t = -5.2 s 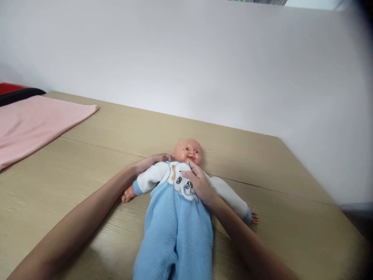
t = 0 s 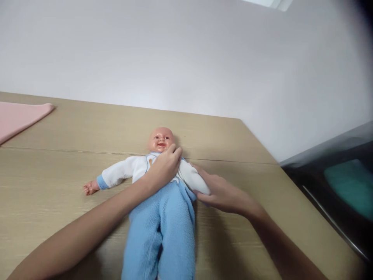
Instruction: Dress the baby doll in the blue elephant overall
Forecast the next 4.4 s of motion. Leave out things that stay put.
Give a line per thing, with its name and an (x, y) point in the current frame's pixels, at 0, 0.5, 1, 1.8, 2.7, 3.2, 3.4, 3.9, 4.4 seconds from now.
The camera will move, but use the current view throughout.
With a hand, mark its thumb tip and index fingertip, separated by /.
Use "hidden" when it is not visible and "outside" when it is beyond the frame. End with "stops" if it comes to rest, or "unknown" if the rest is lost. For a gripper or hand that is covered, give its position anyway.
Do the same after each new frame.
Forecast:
baby doll: (163, 184) (163, 185) (163, 184) (163, 186) (162, 190) (162, 190) (163, 186) (163, 192) (161, 188)
blue elephant overall: (162, 206) (161, 208) (161, 208) (162, 207) (163, 214) (163, 214) (163, 214) (163, 217) (160, 215)
left hand: (176, 156)/(180, 160) (182, 163)/(182, 160) (143, 176)/(141, 180) (134, 191)/(135, 182) outside outside (168, 232)/(173, 211) (196, 181)/(193, 158) (184, 167)/(183, 159)

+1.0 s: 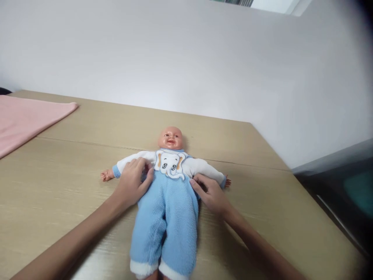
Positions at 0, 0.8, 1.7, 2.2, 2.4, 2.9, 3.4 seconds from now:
left hand: (152, 169)/(150, 172) (144, 181)/(145, 173) outside/(143, 262) outside/(156, 257) (173, 216)/(179, 199) (201, 178)/(200, 156) (190, 163)/(189, 156)
right hand: (189, 180)/(197, 190) (196, 193)/(201, 177) outside/(182, 256) (219, 206)/(226, 182) (211, 185)/(213, 165) (209, 178)/(217, 159) (197, 186)/(199, 171)

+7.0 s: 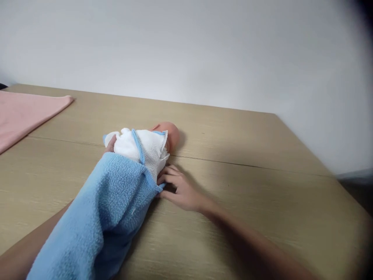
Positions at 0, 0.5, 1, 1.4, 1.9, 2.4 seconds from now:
baby doll: hidden hidden (146, 170) (168, 185) (183, 198) (181, 193)
blue elephant overall: (112, 198) (120, 202) (129, 206) (157, 223) (177, 228) (176, 218)
right hand: (154, 195)/(156, 192) (179, 168)/(177, 162) (190, 176)/(190, 171) (218, 196)/(213, 190) (257, 190)/(230, 185) (243, 192)/(226, 184)

